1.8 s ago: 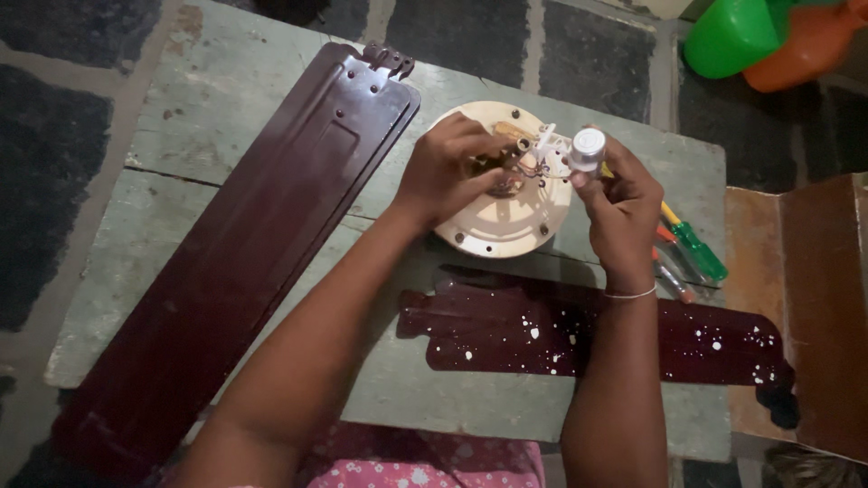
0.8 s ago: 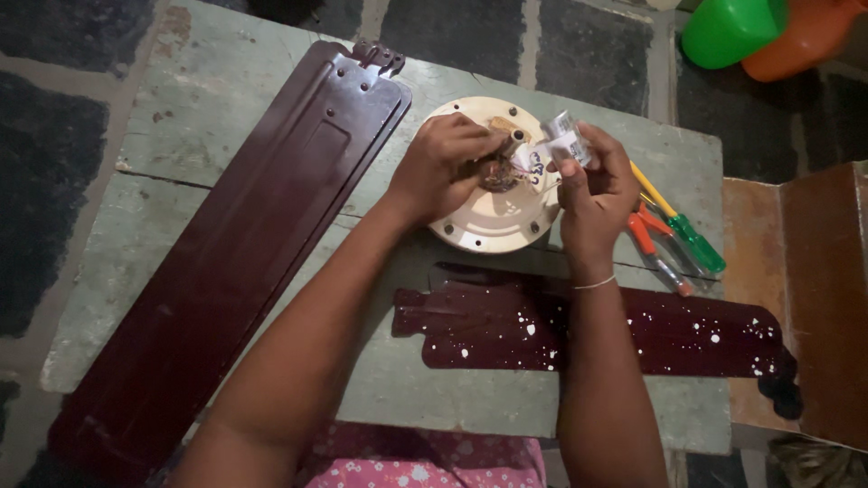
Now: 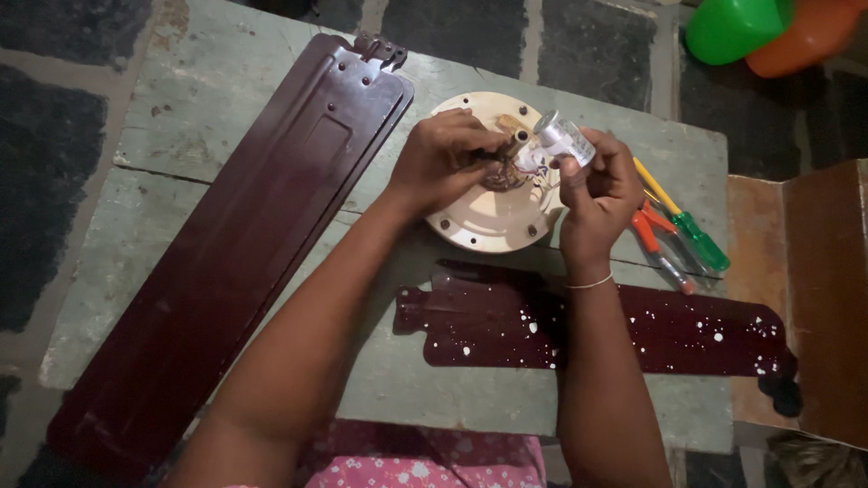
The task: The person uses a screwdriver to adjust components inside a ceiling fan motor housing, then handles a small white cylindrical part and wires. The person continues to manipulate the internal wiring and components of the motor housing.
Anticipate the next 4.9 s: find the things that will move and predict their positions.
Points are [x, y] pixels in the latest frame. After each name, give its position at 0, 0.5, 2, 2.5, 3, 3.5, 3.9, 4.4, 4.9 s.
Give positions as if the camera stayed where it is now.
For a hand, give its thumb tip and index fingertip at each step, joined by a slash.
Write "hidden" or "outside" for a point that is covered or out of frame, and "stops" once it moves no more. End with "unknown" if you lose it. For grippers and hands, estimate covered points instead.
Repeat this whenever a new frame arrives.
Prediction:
silver-white cylindrical capacitor with plastic bracket: [566, 141] [562, 143] [558, 133] [572, 131] [566, 131] [568, 125] [573, 124] [567, 131] [563, 159]
left hand: [502, 167]/[509, 145] [499, 167]/[513, 135] [502, 173]/[515, 139] [501, 168]/[513, 135] [505, 174]/[510, 152] [506, 187]/[513, 142] [506, 171]/[513, 140] [503, 176]/[513, 132] [495, 162]/[509, 128]
right hand: [568, 155]/[579, 136] [556, 167]/[580, 141] [571, 156]/[580, 121] [587, 148]/[586, 125] [580, 144]/[584, 126] [580, 141]/[580, 123] [581, 144]/[592, 122] [573, 148]/[584, 130] [573, 183]/[573, 143]

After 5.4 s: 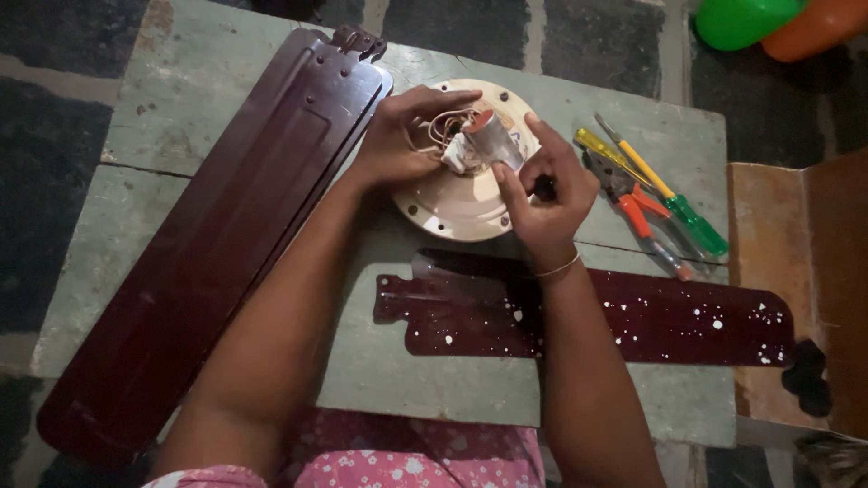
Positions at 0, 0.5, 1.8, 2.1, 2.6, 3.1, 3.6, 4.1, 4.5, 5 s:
silver-white cylindrical capacitor with plastic bracket: [492, 141] [464, 100] [414, 86] [415, 105] [405, 137] [407, 115] [421, 129] [444, 127] [469, 132] [461, 121]
left hand: [463, 163]/[476, 93] [455, 170]/[459, 64] [436, 156]/[442, 43] [454, 164]/[439, 96] [442, 162]/[436, 108] [428, 145]/[416, 85] [432, 151]/[434, 93] [449, 154]/[452, 89] [467, 159]/[492, 97] [455, 150]/[479, 90]
right hand: [499, 163]/[531, 115] [500, 148]/[499, 122] [479, 148]/[486, 126] [482, 149]/[490, 127] [483, 150]/[489, 120] [486, 153]/[494, 127] [488, 156]/[492, 124] [485, 149]/[490, 125] [490, 148]/[496, 123] [490, 154]/[497, 129]

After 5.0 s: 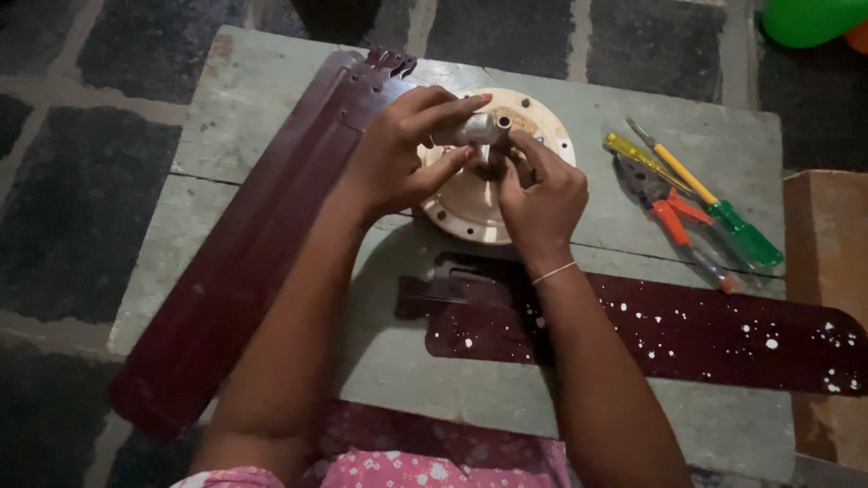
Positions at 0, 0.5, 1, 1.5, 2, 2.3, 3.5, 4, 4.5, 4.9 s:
silver-white cylindrical capacitor with plastic bracket: [469, 129] [422, 112] [424, 110] [435, 111] [469, 138] [450, 124] [467, 121] [463, 113] [465, 99] [470, 104]
left hand: [466, 156]/[485, 98] [441, 138]/[426, 82] [441, 133]/[427, 76] [441, 140]/[430, 69] [471, 161]/[486, 108] [453, 149]/[455, 85] [453, 143]/[475, 106] [453, 131]/[458, 92] [458, 121]/[456, 79] [464, 126]/[470, 98]
right hand: [507, 160]/[512, 135] [494, 158]/[506, 131] [490, 155]/[500, 140] [496, 154]/[498, 132] [491, 151]/[496, 133] [487, 152]/[496, 137] [488, 148]/[499, 140] [492, 155]/[500, 132] stops

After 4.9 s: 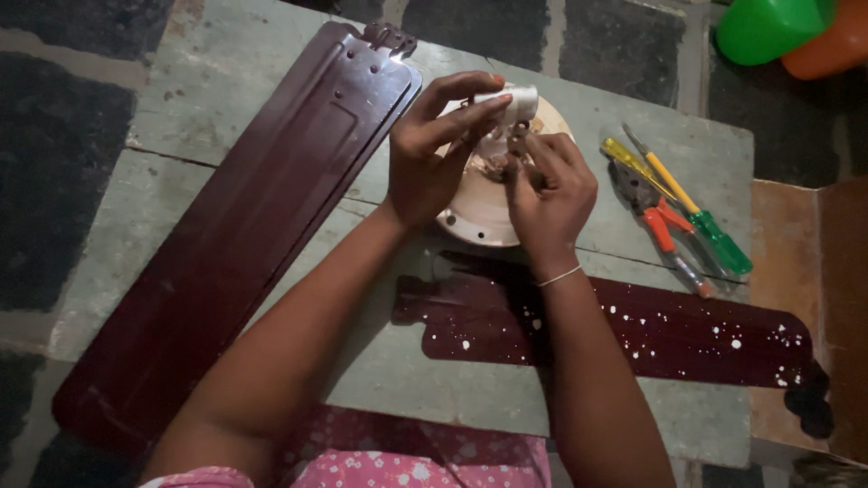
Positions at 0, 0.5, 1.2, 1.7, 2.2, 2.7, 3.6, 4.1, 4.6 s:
silver-white cylindrical capacitor with plastic bracket: [506, 103] [514, 116] [510, 110] [509, 114] [482, 110] [476, 86] [453, 137] [466, 116] [474, 119]
left hand: [494, 124]/[510, 97] [496, 137]/[515, 109] [502, 150]/[486, 73] [507, 157]/[479, 78] [503, 165]/[458, 49] [468, 149]/[455, 46] [477, 156]/[480, 94] [480, 135]/[471, 84] [483, 138]/[480, 81]

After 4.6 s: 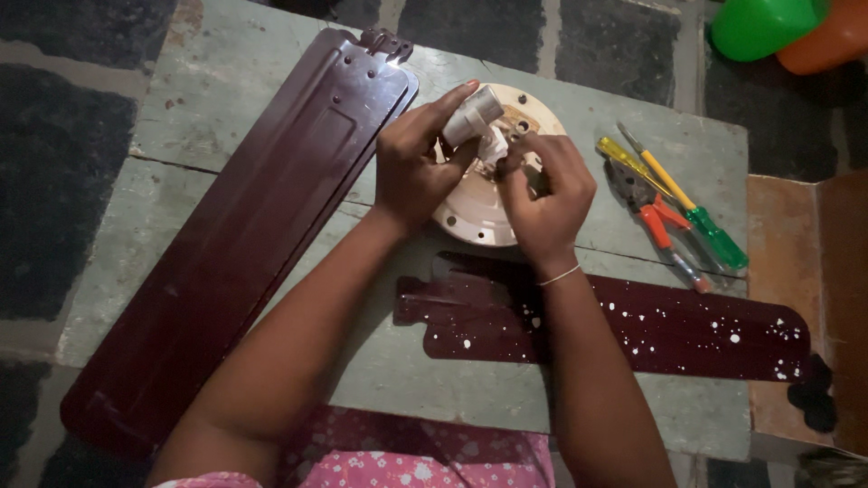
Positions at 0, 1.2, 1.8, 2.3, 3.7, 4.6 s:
left hand: [480, 137]/[476, 81] [501, 161]/[471, 153] [504, 148]/[473, 154] [489, 134]/[482, 151] [449, 118]/[465, 153] [443, 145]/[467, 116]
right hand: [517, 160]/[517, 146] [564, 172]/[559, 150] [538, 150]/[544, 151] [494, 183]/[520, 151] [519, 159]/[530, 140] [522, 163]/[528, 147]

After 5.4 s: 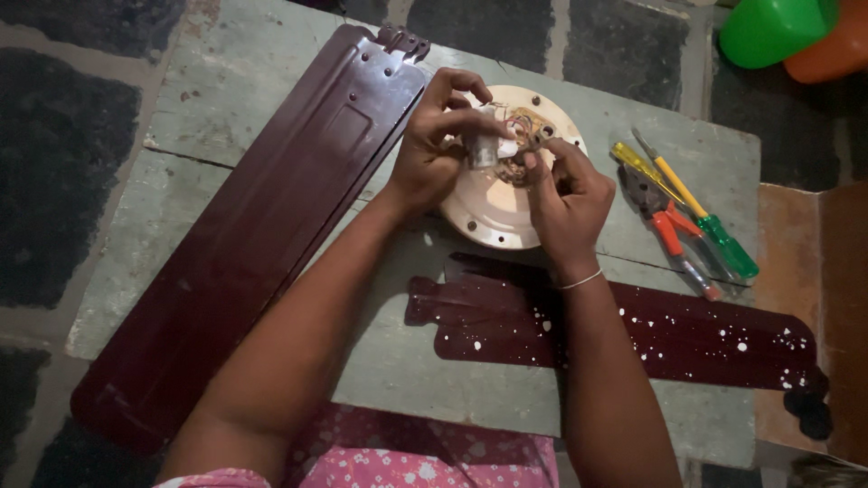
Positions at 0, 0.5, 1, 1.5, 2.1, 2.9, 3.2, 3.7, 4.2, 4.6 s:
silver-white cylindrical capacitor with plastic bracket: [481, 138] [461, 147] [454, 125] [499, 127] [501, 119] stops
left hand: [465, 153]/[506, 138] [473, 162]/[511, 89] [462, 136]/[486, 79] [498, 137]/[504, 95] [501, 140]/[517, 89] [502, 137]/[536, 100] stops
right hand: [529, 152]/[539, 141] [527, 155]/[539, 143] [529, 154]/[540, 145] [527, 155]/[547, 142] [584, 174]/[579, 134] [556, 151]/[555, 138] [554, 150]/[551, 148] [544, 157]/[550, 156] stops

